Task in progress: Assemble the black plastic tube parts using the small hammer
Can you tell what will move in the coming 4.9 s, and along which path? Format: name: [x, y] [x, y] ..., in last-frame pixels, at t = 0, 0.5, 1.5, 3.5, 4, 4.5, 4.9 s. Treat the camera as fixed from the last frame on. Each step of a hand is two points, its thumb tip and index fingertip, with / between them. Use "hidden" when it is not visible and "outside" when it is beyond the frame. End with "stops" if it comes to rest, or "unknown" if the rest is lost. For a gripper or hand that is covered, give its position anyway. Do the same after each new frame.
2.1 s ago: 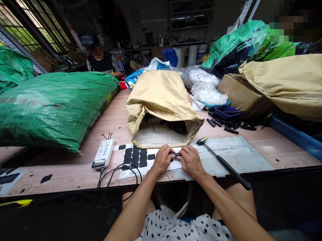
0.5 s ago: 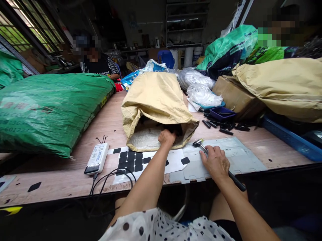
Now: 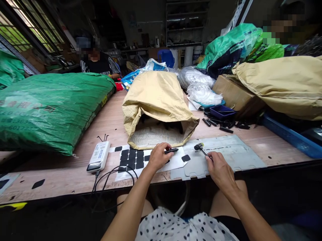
small hammer with black handle: [217, 165] [195, 173] [214, 165] [214, 154] [215, 156] [194, 163] [188, 166]
black plastic tube: [171, 151] [170, 158] [171, 159] hidden hidden hidden hidden
left hand: [171, 152]/[172, 149] [173, 160]/[173, 156] [172, 161]/[173, 156] unknown
right hand: [207, 156]/[207, 156] [188, 164]/[183, 157] [200, 153]/[197, 148] [201, 147]/[200, 145] [201, 147]/[200, 145] [186, 154]/[181, 148] [182, 158]/[175, 151]

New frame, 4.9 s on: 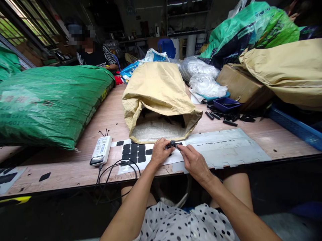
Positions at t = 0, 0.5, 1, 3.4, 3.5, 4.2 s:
small hammer with black handle: [190, 159] [200, 154] [220, 147] [219, 146] [219, 146] [220, 151]
black plastic tube: hidden hidden hidden hidden [159, 120] [174, 146]
right hand: [184, 152]/[177, 145] [194, 148]/[189, 140] [205, 139]/[202, 135] [204, 139]/[203, 136] [204, 139]/[203, 136] [205, 142]/[202, 138]

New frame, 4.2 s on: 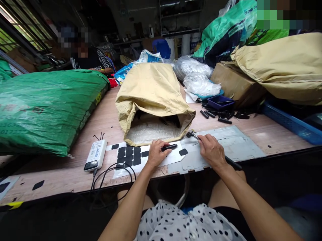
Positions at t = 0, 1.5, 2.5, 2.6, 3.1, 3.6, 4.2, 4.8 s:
black plastic tube: [170, 147] [168, 146] [181, 181] [180, 196] hidden hidden hidden hidden
left hand: [170, 150]/[170, 146] [168, 148]/[168, 145] [180, 184]/[180, 181] [180, 194]/[179, 194] [183, 195]/[182, 192] [160, 124]/[162, 120] [162, 123]/[165, 119] [171, 152]/[170, 148]

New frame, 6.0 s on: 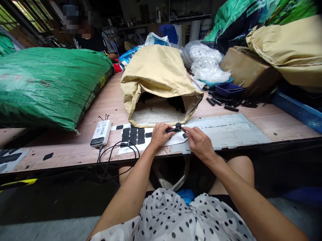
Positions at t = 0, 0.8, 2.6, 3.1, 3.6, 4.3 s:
small hammer with black handle: [196, 141] [213, 137] [212, 137] [213, 137] [213, 137] [206, 136]
right hand: [189, 133]/[184, 127] [198, 130]/[197, 127] [198, 129]/[198, 128] [198, 129]/[198, 128] [198, 129]/[198, 128] [195, 130]/[192, 125]

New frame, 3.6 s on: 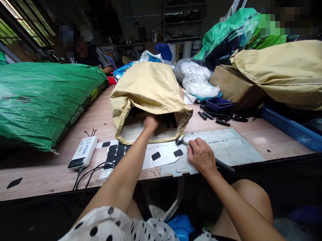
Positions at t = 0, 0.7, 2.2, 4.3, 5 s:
small hammer with black handle: [205, 155] [197, 157] [206, 156] stops
left hand: [161, 119]/[158, 117] [167, 150]/[167, 147] [165, 150]/[166, 145] unknown
right hand: [190, 146]/[190, 145] [186, 150]/[182, 144] [191, 146]/[189, 143] [190, 146]/[190, 145] [190, 146]/[187, 143]

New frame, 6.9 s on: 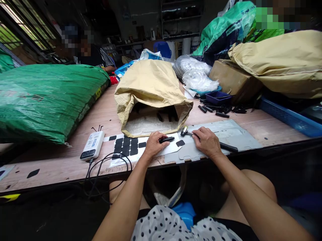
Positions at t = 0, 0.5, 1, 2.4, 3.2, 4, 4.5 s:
small hammer with black handle: [210, 141] [210, 140] [210, 141] [203, 142] [192, 152] [204, 139] [204, 140]
black plastic tube: [167, 140] [175, 159] [176, 176] hidden hidden hidden hidden
left hand: [169, 142]/[168, 138] [172, 159]/[175, 159] [180, 183]/[180, 184] [169, 143]/[167, 140] stops
right hand: [195, 136]/[193, 133] [194, 135]/[193, 133] [194, 135]/[193, 133] [190, 136]/[186, 133] [180, 142]/[174, 136] [190, 135]/[186, 132] [190, 135]/[186, 132]

